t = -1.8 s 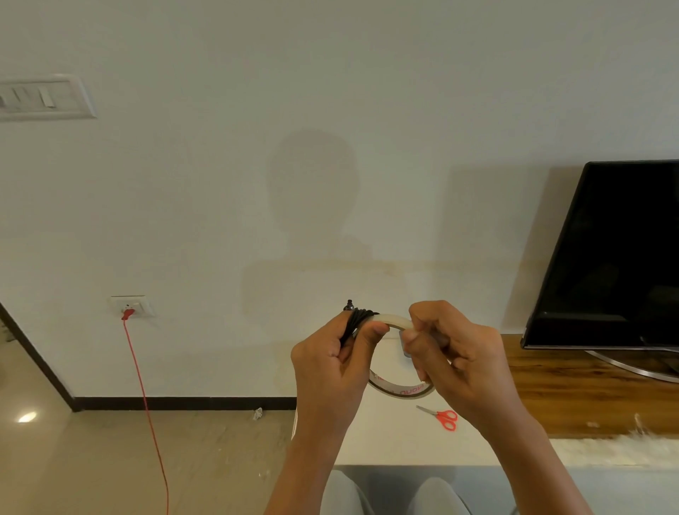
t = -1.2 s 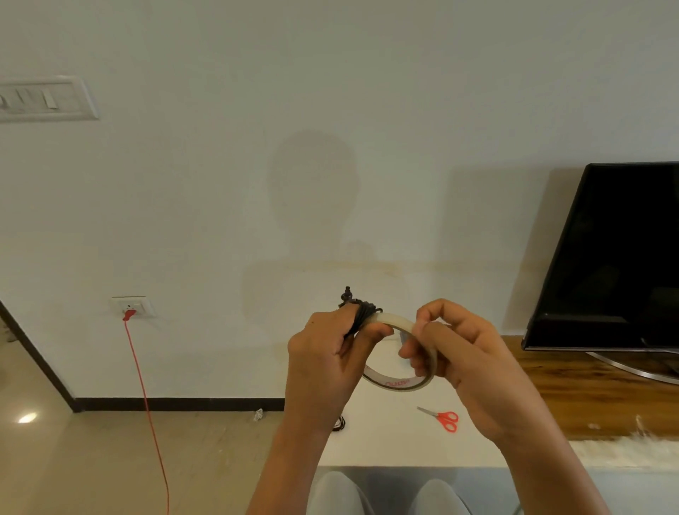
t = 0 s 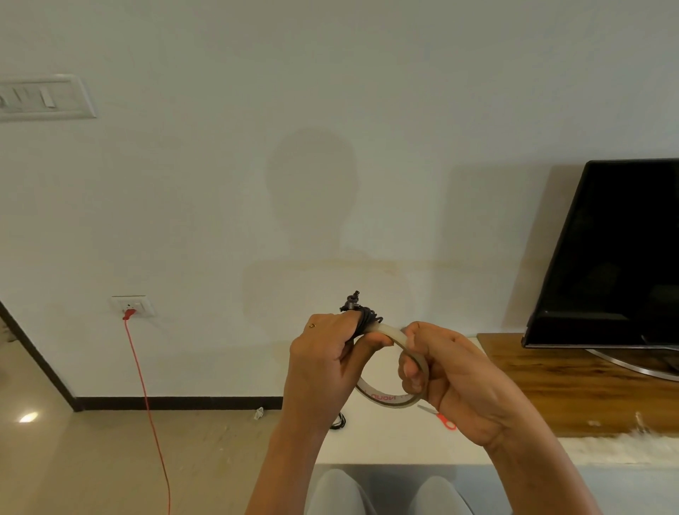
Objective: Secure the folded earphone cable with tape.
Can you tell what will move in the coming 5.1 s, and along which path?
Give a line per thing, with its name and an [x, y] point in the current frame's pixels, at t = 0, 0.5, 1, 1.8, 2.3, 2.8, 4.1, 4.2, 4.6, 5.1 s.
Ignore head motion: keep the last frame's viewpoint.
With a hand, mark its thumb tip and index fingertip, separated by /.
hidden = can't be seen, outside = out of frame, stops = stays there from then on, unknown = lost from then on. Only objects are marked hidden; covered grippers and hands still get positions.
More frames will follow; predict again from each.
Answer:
roll of clear tape: [390, 365] [381, 363] [372, 363] [387, 382] [393, 408] [400, 415] [394, 408] [394, 408] [392, 404] [404, 403]
coiled black earphones: [362, 315] [347, 318] [336, 329] [351, 337] [355, 360] [363, 362] [357, 360] [357, 361] [353, 371] [365, 397]
left hand: [379, 323]/[367, 319] [368, 313]/[365, 328] [355, 322]/[358, 339] [368, 336]/[365, 342] [373, 360]/[372, 369] [378, 362]/[374, 366] [374, 357]/[372, 370] [373, 358]/[372, 375] [371, 355]/[381, 386] [390, 369]/[403, 395]
right hand: [404, 340]/[398, 351] [399, 352]/[398, 342] [399, 348]/[382, 357] [407, 362]/[403, 381] [414, 390]/[418, 409] [416, 392]/[419, 423] [413, 387]/[405, 406] [413, 386]/[405, 403] [408, 387]/[398, 407] [413, 384]/[412, 408]

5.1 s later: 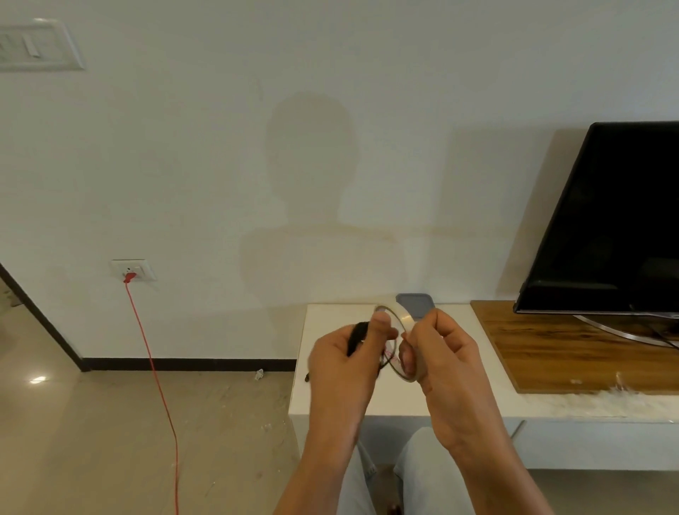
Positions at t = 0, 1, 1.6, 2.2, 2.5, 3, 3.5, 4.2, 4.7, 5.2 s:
roll of clear tape: [396, 341] [395, 338] [394, 336] [389, 330] [388, 329] [392, 332] [397, 348] [406, 350] [386, 346] [392, 341]
coiled black earphones: [360, 337] [371, 337] [367, 328] [364, 326] [365, 330] [371, 334] [370, 341] [371, 313] [364, 308] [363, 307]
left hand: [384, 310]/[395, 336] [387, 308]/[398, 330] [380, 303]/[390, 323] [377, 298]/[387, 312] [372, 293]/[389, 305] [388, 297]/[407, 309] [380, 301]/[394, 322] [398, 315]/[395, 299] [380, 300]/[383, 300] [378, 296]/[383, 306]
right hand: [405, 324]/[403, 345] [394, 323]/[389, 344] [402, 332]/[383, 338] [389, 341]/[376, 331] [398, 333]/[380, 330] [403, 333]/[383, 322] [405, 334]/[387, 330] [420, 326]/[399, 328] [407, 327]/[385, 329] [412, 323]/[390, 320]

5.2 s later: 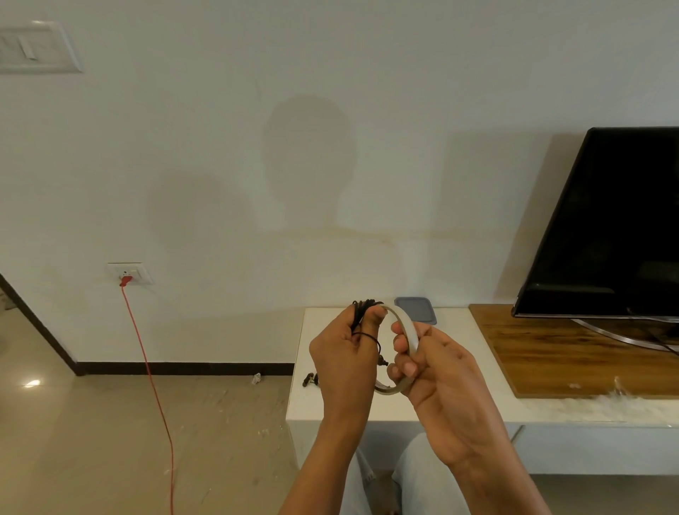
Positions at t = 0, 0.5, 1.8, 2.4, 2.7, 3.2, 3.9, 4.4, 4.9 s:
left hand: [377, 303]/[382, 312] [367, 301]/[376, 315] [391, 312]/[385, 296] [376, 301]/[375, 312] [376, 302]/[375, 312] [372, 301]/[370, 316] [372, 301]/[374, 312] [373, 299]/[374, 315] [366, 305]/[371, 327]
right hand: [412, 329]/[389, 327] [408, 328]/[385, 328] [416, 329]/[394, 338] [414, 328]/[385, 330] [415, 327]/[386, 330] [413, 324]/[384, 326] [410, 328]/[383, 332] [411, 317]/[385, 326] [404, 329]/[377, 339]

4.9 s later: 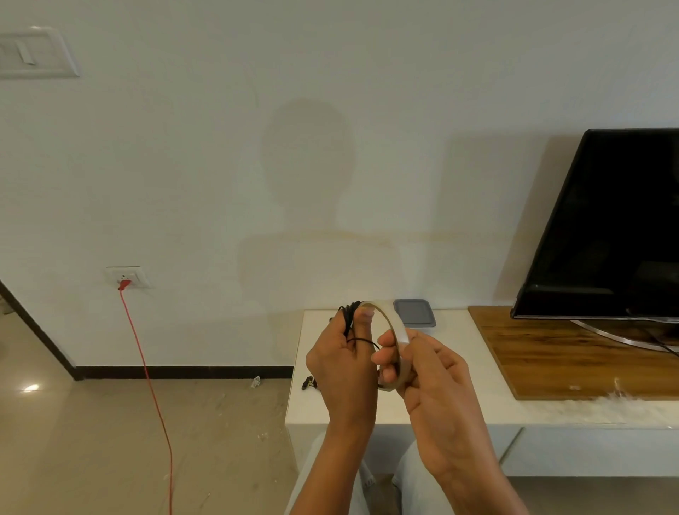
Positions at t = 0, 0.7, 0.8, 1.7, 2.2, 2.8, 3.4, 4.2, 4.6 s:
roll of clear tape: [387, 345] [403, 344] [400, 345] [395, 353] [392, 352] [390, 353] [388, 350] [387, 352] [397, 357]
coiled black earphones: [350, 315] [365, 310] [363, 310] [364, 314] [362, 314] [360, 314] [359, 312] [356, 314] [355, 324]
left hand: [364, 309]/[369, 331] [385, 317]/[384, 294] [384, 311]/[383, 292] [381, 310]/[377, 320] [378, 308]/[376, 316] [375, 310]/[372, 317] [373, 309]/[373, 315] [372, 312]/[371, 319] [384, 337]/[382, 317]
right hand: [402, 333]/[375, 344] [423, 324]/[396, 338] [421, 324]/[394, 340] [414, 338]/[390, 344] [411, 337]/[385, 340] [408, 338]/[383, 338] [407, 334]/[383, 336] [405, 336]/[380, 336] [414, 341]/[379, 347]

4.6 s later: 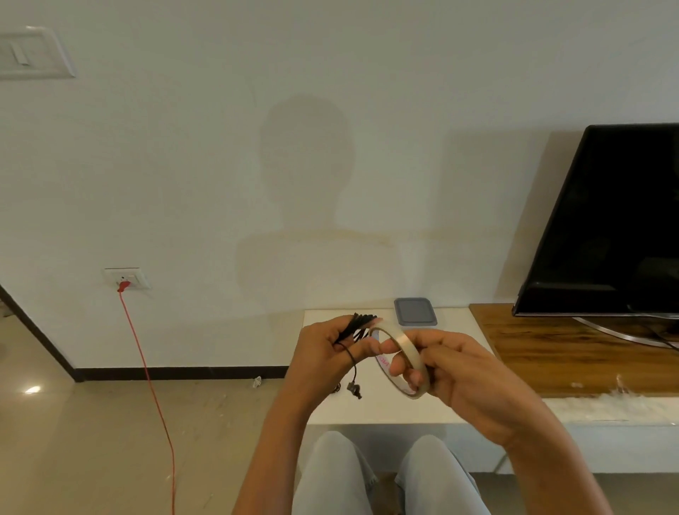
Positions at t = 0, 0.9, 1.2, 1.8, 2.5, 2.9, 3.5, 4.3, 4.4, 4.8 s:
roll of clear tape: [399, 359] [386, 349] [390, 354] [389, 356] [387, 356] [384, 356] [383, 337] stops
coiled black earphones: [356, 326] [365, 346] [364, 345] [365, 347] [363, 345] [360, 344] [362, 333] stops
left hand: [386, 338]/[383, 318] [395, 353]/[376, 361] [396, 355]/[375, 363] [395, 354]/[375, 358] [392, 349]/[377, 345] [389, 348]/[374, 344] [387, 330]/[364, 348] [391, 338]/[367, 344] stops
right hand: [417, 342]/[381, 349] [402, 333]/[395, 333] [406, 334]/[399, 340] [407, 339]/[400, 347] [407, 341]/[399, 344] [407, 347]/[399, 346] [404, 323]/[406, 324] [401, 325]/[404, 334] stops

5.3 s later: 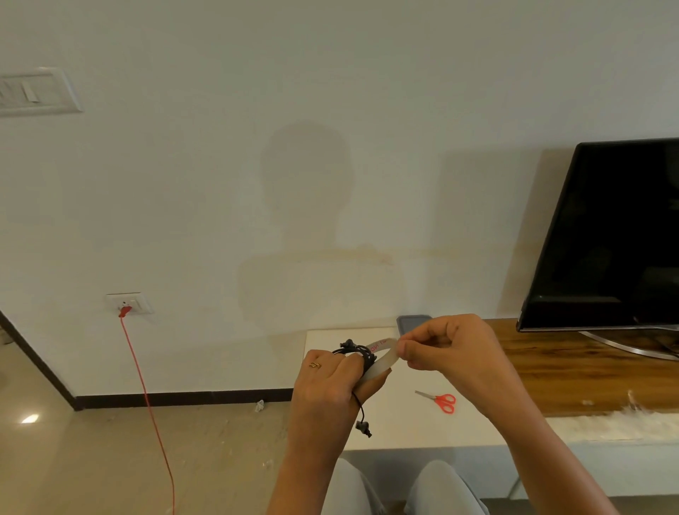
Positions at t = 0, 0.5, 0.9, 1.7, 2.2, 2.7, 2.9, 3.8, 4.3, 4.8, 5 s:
roll of clear tape: [380, 358] [378, 360] [369, 369] [361, 375] [359, 377] [384, 387] [386, 385] hidden hidden hidden hidden
coiled black earphones: [359, 355] [355, 356] [349, 363] [320, 376] [327, 381] [350, 409] [360, 389] [380, 383] [381, 378] [386, 376] [386, 379]
left hand: [383, 360]/[359, 368] [380, 362]/[357, 369] [371, 364]/[350, 372] [345, 364]/[344, 386] [348, 372]/[339, 392] [356, 400]/[353, 401] [355, 383]/[359, 386] [381, 388]/[387, 391] [384, 384]/[385, 386] [388, 383]/[389, 384] [389, 386]/[389, 387]
right hand: [394, 343]/[397, 346] [404, 335]/[397, 348] [404, 346]/[406, 367] [412, 347]/[405, 355] [398, 351]/[395, 356] [403, 373]/[402, 375] [401, 381]/[400, 384] [384, 381]/[383, 389] [387, 377]/[384, 382] [386, 380]/[394, 386] [385, 380]/[397, 382]

